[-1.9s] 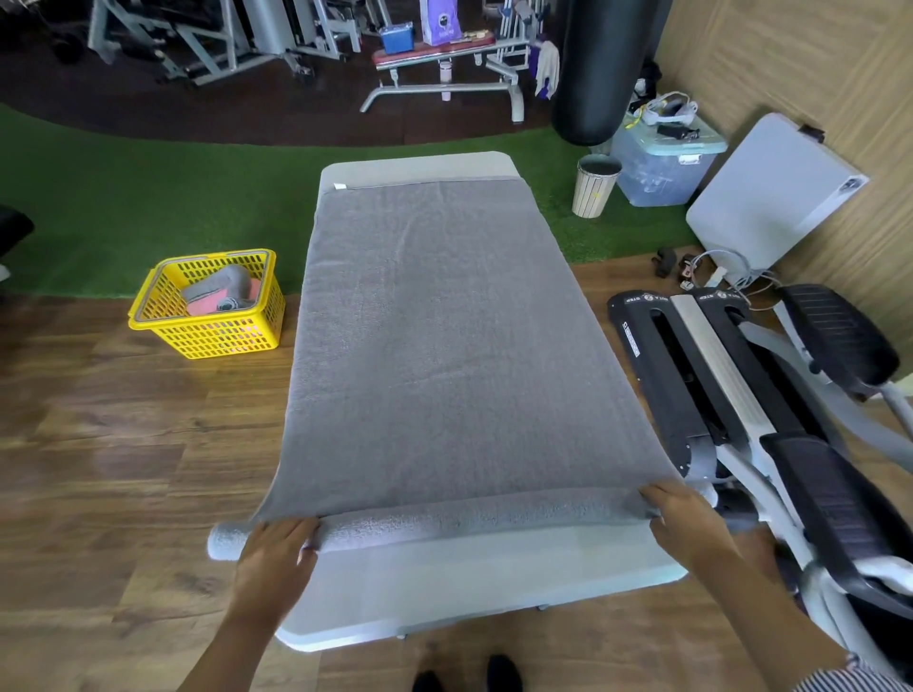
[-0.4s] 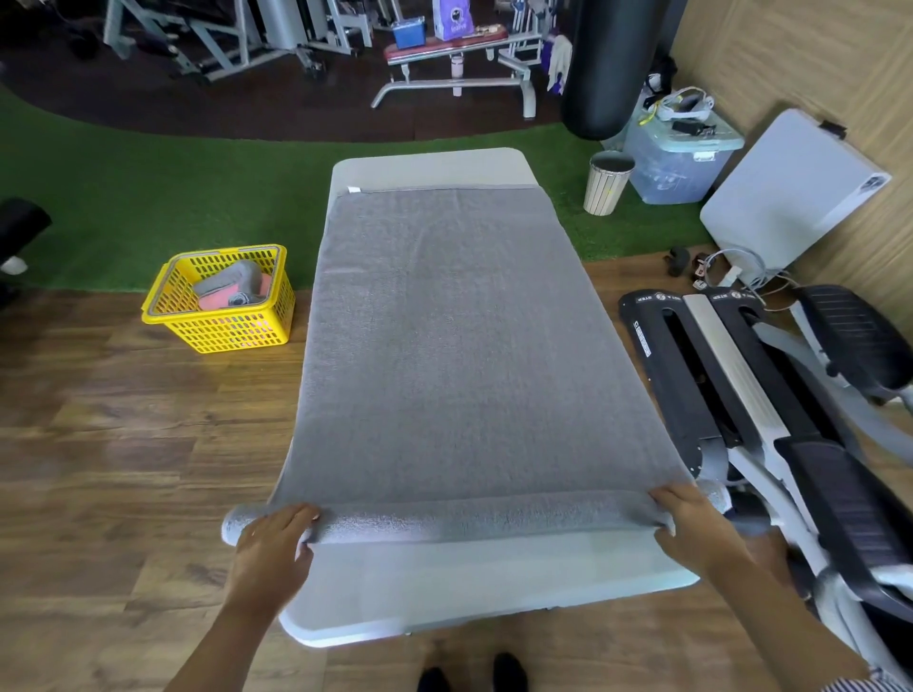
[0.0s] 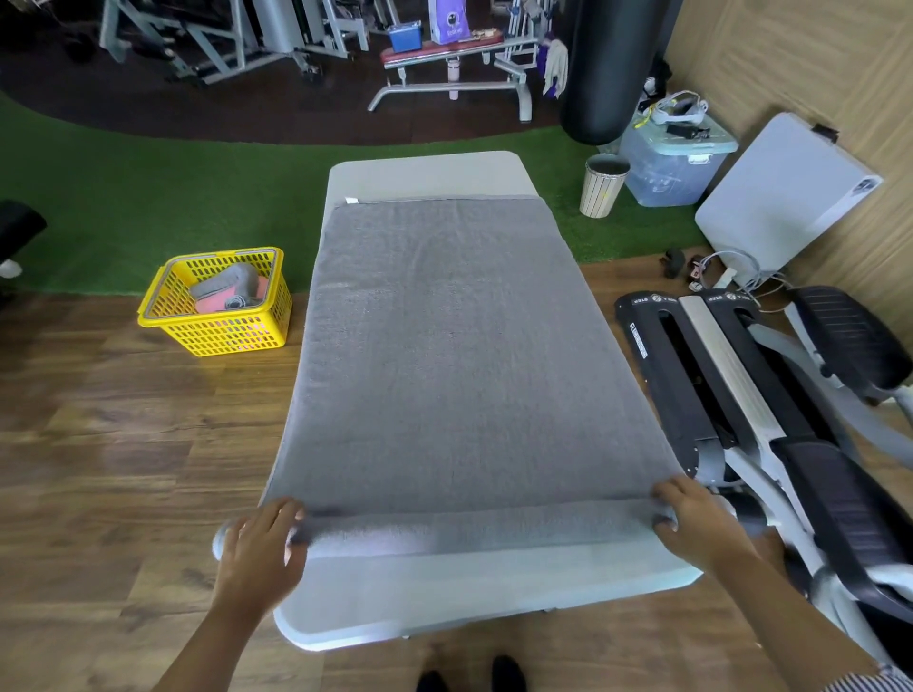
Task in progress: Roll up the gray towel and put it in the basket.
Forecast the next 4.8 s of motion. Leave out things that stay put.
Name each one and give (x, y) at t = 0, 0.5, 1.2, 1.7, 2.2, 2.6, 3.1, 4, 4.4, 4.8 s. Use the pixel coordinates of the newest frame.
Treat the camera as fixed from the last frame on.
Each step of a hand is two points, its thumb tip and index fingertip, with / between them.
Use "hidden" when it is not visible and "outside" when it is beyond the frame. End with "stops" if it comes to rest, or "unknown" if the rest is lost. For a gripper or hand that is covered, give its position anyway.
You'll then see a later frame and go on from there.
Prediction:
large gray towel: (456, 377) (458, 376) (456, 381) (457, 380) (457, 395) (457, 391) (460, 404) stops
left hand: (291, 544)/(300, 526) (309, 558)/(311, 550) (287, 565)/(297, 541) (291, 546)/(301, 526) (291, 552)/(304, 538) (300, 565)/(309, 531) (297, 562)/(309, 530) (305, 558)/(315, 529) (315, 560)/(322, 549) (325, 542)/(325, 525)

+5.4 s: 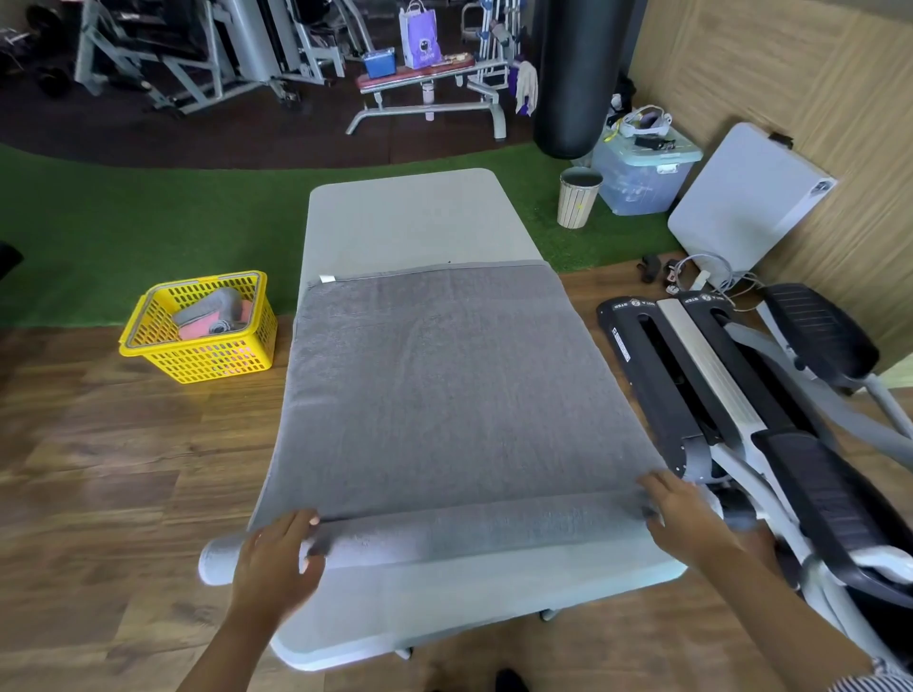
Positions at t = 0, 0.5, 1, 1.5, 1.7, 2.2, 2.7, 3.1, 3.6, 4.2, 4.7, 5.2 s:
large gray towel: (449, 418) (450, 420) (450, 423) (451, 430) (451, 425) (452, 434) (452, 430) (455, 442) (455, 445) (456, 446) (456, 450) (455, 466)
left hand: (311, 559)/(313, 540) (324, 585)/(320, 555) (317, 565)/(316, 543) (316, 560)/(319, 535) (319, 553)/(323, 532) (325, 548)/(327, 530) (297, 601)/(311, 539) (296, 558)/(309, 539) (281, 574)/(287, 546) (300, 570)/(306, 542) (315, 555)/(319, 531) (316, 574)/(317, 551)
right hand: (664, 526)/(644, 502) (663, 529)/(641, 514) (662, 519)/(637, 490) (645, 517)/(634, 490) (642, 501)/(633, 481) (649, 517)/(641, 515) (652, 526)/(638, 489) (653, 510)/(642, 489) (662, 520)/(650, 510) (649, 514)/(629, 484) (640, 504)/(625, 477) (639, 504)/(624, 504)

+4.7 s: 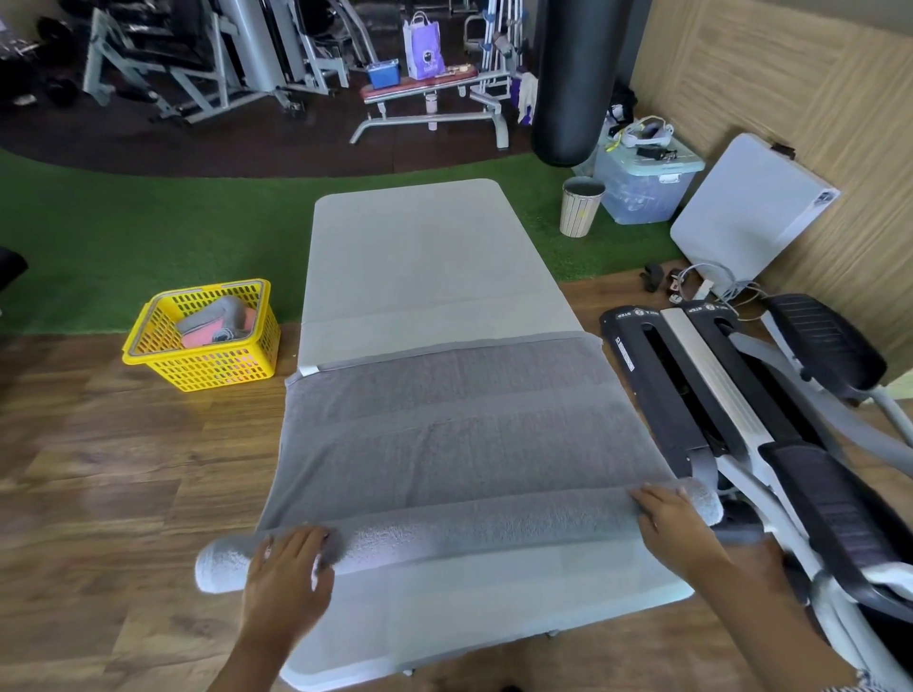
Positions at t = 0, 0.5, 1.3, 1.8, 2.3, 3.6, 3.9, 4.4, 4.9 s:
large gray towel: (462, 465) (462, 482) (461, 492) (461, 489) (462, 506) (466, 526) (466, 513) (470, 542) (470, 523)
left hand: (320, 573)/(323, 548) (320, 592)/(322, 568) (315, 618)/(321, 567) (320, 609)/(320, 559) (311, 606)/(305, 560) (301, 601)/(298, 576) (323, 591)/(319, 558) (323, 593)/(324, 565) (338, 611)/(331, 564)
right hand: (650, 521)/(633, 493) (649, 522)/(634, 521) (663, 540)/(646, 525) (663, 534)/(642, 500) (665, 530)/(647, 516) (667, 541)/(667, 541) (652, 521)/(639, 507) (656, 539)/(654, 532) (642, 541)/(629, 511)

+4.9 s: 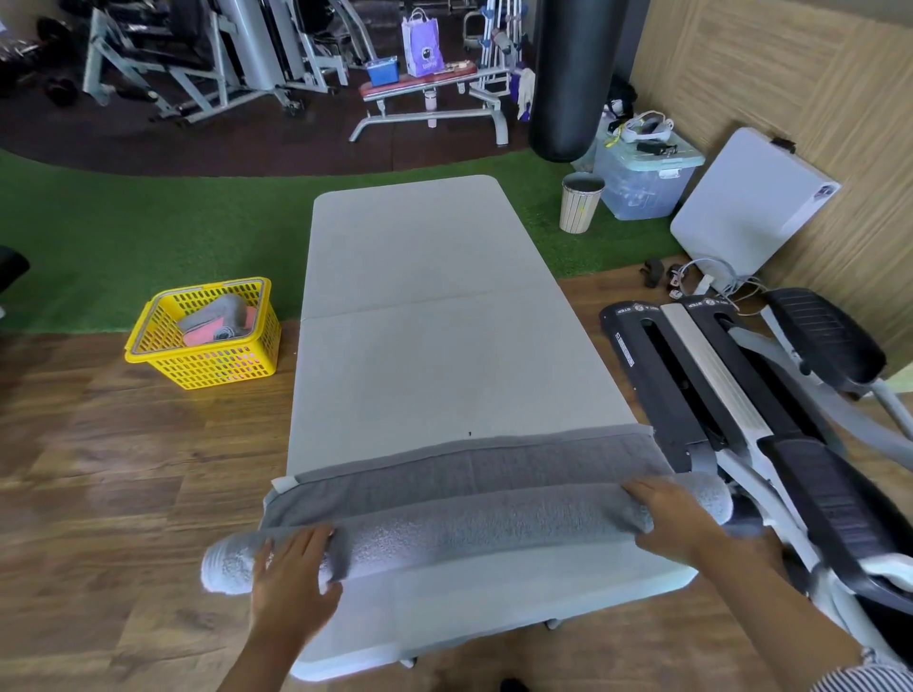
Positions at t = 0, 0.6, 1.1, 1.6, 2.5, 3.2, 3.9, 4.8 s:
large gray towel: (468, 515) (469, 518) (471, 556) (474, 540) (481, 535) (483, 536) (477, 541) (465, 535)
left hand: (337, 601)/(331, 556) (342, 570)/(339, 528) (336, 586)/(343, 551) (423, 587)/(429, 535) (427, 557)/(431, 519) (428, 559)/(431, 523) (440, 568)/(429, 529) (327, 580)/(361, 526)
right hand: (638, 532)/(625, 502) (628, 510)/(611, 480) (631, 536)/(615, 516) (571, 502)/(558, 509) (523, 440)/(537, 459) (489, 504)/(485, 502) (537, 465)/(548, 479) (605, 502)/(590, 481)

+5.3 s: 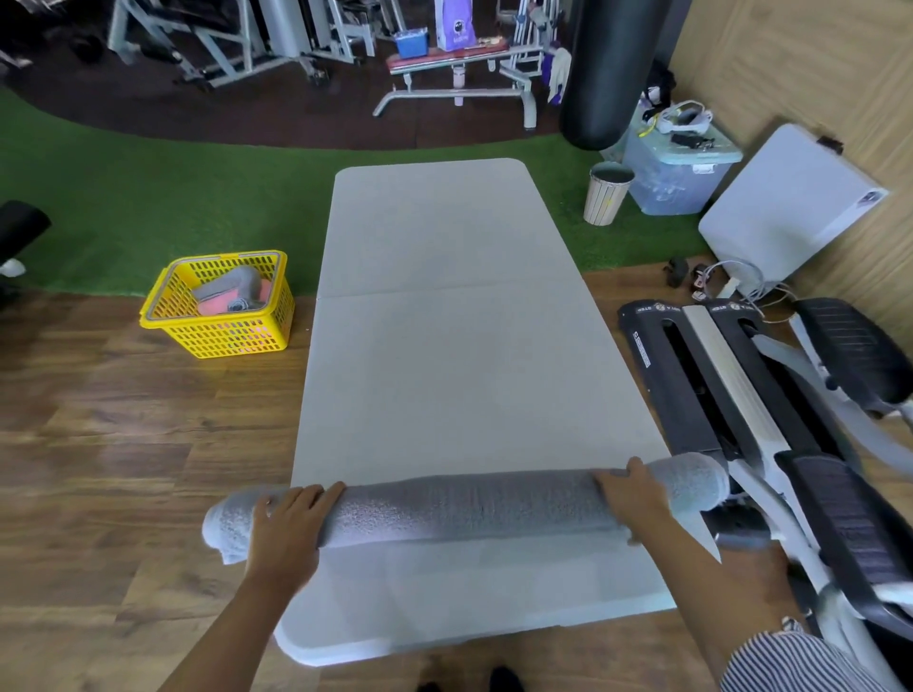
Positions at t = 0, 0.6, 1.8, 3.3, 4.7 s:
large gray towel: (468, 507) (495, 593) (442, 564) (426, 559) (50, 490)
left hand: (292, 577)/(337, 501) (342, 585)/(375, 542) (352, 609)/(370, 500) (362, 618)/(369, 500) outside
right hand: (594, 468)/(625, 468) (566, 497)/(592, 432) (456, 550)/(460, 499) (495, 596)/(461, 487) (100, 526)/(127, 453)

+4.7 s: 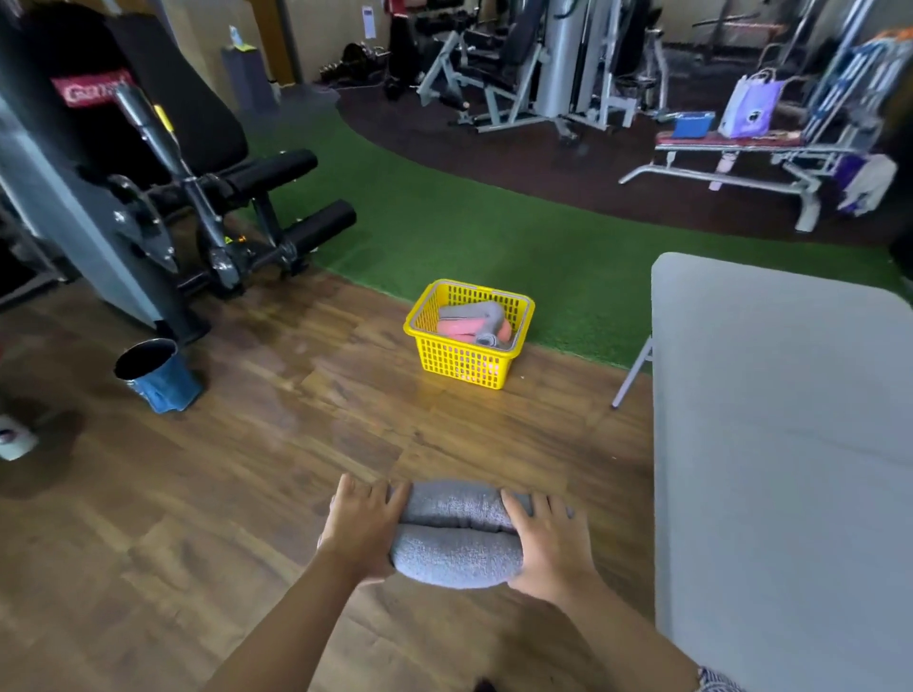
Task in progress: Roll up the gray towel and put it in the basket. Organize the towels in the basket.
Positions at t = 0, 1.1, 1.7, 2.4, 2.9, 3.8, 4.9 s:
large gray towel: (454, 532) (412, 295) (446, 318) (452, 308) (455, 322) (456, 334) (456, 337)
left hand: (376, 574)/(388, 494) (366, 307)/(386, 283) (415, 324)/(428, 305) (428, 315)/(438, 295) (445, 332)/(460, 307) (440, 343)/(451, 323) (442, 347)/(450, 329)
right hand: (510, 609)/(512, 519) (424, 313)/(444, 302) (457, 337)/(468, 318) (460, 318)/(474, 302) (463, 331)/(475, 322) (493, 330)/(487, 321) (492, 330)/(493, 316)

